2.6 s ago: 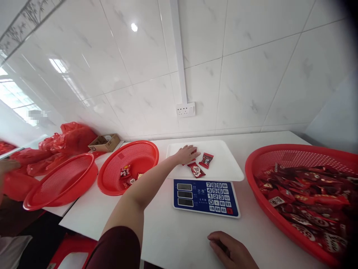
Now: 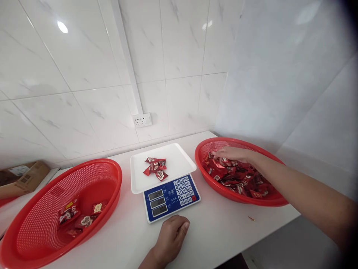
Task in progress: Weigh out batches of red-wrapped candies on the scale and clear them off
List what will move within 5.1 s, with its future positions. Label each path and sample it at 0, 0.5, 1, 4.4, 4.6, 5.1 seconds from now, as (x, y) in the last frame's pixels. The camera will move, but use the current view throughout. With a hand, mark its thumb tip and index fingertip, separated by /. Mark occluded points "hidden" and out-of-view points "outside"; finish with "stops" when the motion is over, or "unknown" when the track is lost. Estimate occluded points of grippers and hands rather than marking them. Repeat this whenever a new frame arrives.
small orange-red candy: hidden hidden hidden (212, 150) (198, 146) (151, 180)
left hand: (187, 222)/(191, 229) (188, 223)/(192, 229) (188, 227)/(193, 230) (189, 230)/(192, 225) stops
right hand: (211, 153)/(216, 162) (217, 165)/(215, 166) unknown

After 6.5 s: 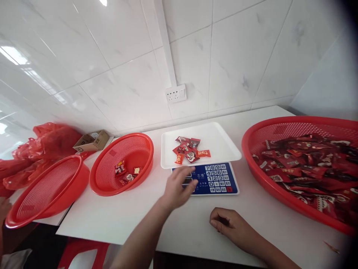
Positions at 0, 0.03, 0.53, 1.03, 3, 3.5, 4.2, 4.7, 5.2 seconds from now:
small orange-red candy: hidden hidden hidden hidden hidden hidden (210, 147) (200, 160) (200, 160)
left hand: (197, 181)/(196, 169) (194, 175)/(192, 160) (206, 155)/(201, 142) (200, 154)/(196, 142) (214, 219)/(219, 220) (215, 222)/(219, 220) (215, 226)/(218, 221) (215, 226)/(219, 221) (164, 187)/(166, 182)
right hand: (210, 219)/(215, 228) (209, 219)/(214, 228) (211, 225)/(210, 229) (210, 224)/(208, 227) (288, 144)/(279, 144) unknown

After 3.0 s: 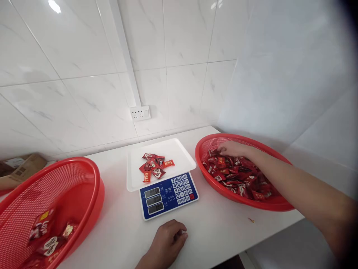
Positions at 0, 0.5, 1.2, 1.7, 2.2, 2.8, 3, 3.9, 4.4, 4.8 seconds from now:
red plastic basket: outside outside outside outside outside (38, 209) (65, 202) (68, 206) stops
small orange-red candy: hidden hidden (173, 162) (167, 176) stops
bunch of dark red candies: hidden hidden hidden hidden hidden (152, 160) (152, 160) (152, 160) (150, 160) (131, 164)
left hand: (184, 234)/(188, 234) (185, 237)/(188, 233) (186, 241)/(187, 235) (185, 242)/(188, 235) (132, 216)/(134, 208) (83, 210)/(75, 206) (101, 216)/(94, 209) (120, 176)/(119, 171) (150, 173)/(159, 164) (130, 169)/(136, 163)

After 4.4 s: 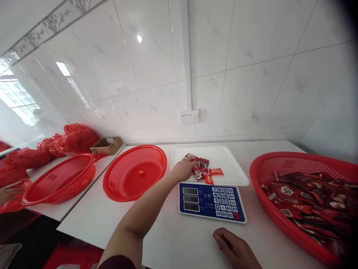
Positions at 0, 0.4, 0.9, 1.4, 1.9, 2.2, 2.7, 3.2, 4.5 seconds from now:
small orange-red candy: (216, 172) (216, 172) (216, 172) (216, 172) (216, 172) (216, 172) (216, 172) (216, 172) (200, 160)
bunch of dark red candies: (193, 159) (176, 158) (159, 172) (142, 187) stops
bunch of dark red candies: (198, 173) (198, 173) (198, 173) (197, 173) (174, 156) hidden hidden hidden hidden
bunch of dark red candies: hidden (197, 160) (197, 160) (197, 160) (197, 160) (197, 160) (201, 161) (171, 149) (153, 168)
left hand: (191, 171)/(201, 166) (174, 161)/(180, 158) (156, 163)/(161, 157) (203, 174)/(198, 166) (171, 161)/(175, 154) (169, 162)/(168, 151) (208, 166)/(201, 160) (170, 155)/(174, 151) (193, 163)/(194, 160)

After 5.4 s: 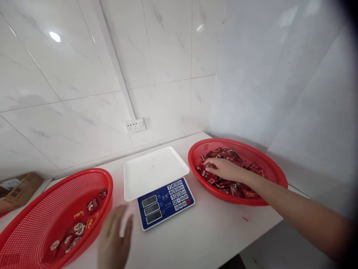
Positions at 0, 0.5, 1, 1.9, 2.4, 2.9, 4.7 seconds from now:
left hand: (130, 219)/(128, 206) (188, 241)/(194, 240) (187, 236)/(191, 237) (185, 236)/(191, 238) (186, 237)/(191, 238) (186, 237)/(191, 238) (187, 239)/(193, 241)
right hand: (207, 171)/(203, 169) (207, 160)/(203, 158) unknown

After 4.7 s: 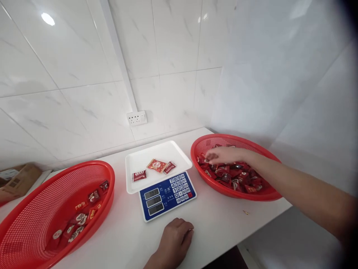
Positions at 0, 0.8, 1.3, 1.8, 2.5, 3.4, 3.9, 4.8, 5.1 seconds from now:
bunch of orange-red candies: hidden hidden hidden (213, 149) (150, 159) (151, 157) (137, 175) stops
right hand: (209, 163)/(203, 160) (206, 159)/(204, 158) (205, 174)/(197, 164) (209, 149)/(206, 147) (154, 158)/(152, 158) (158, 159)/(160, 158) (155, 166)/(146, 160) (150, 169)/(146, 164) (138, 187)/(134, 182)

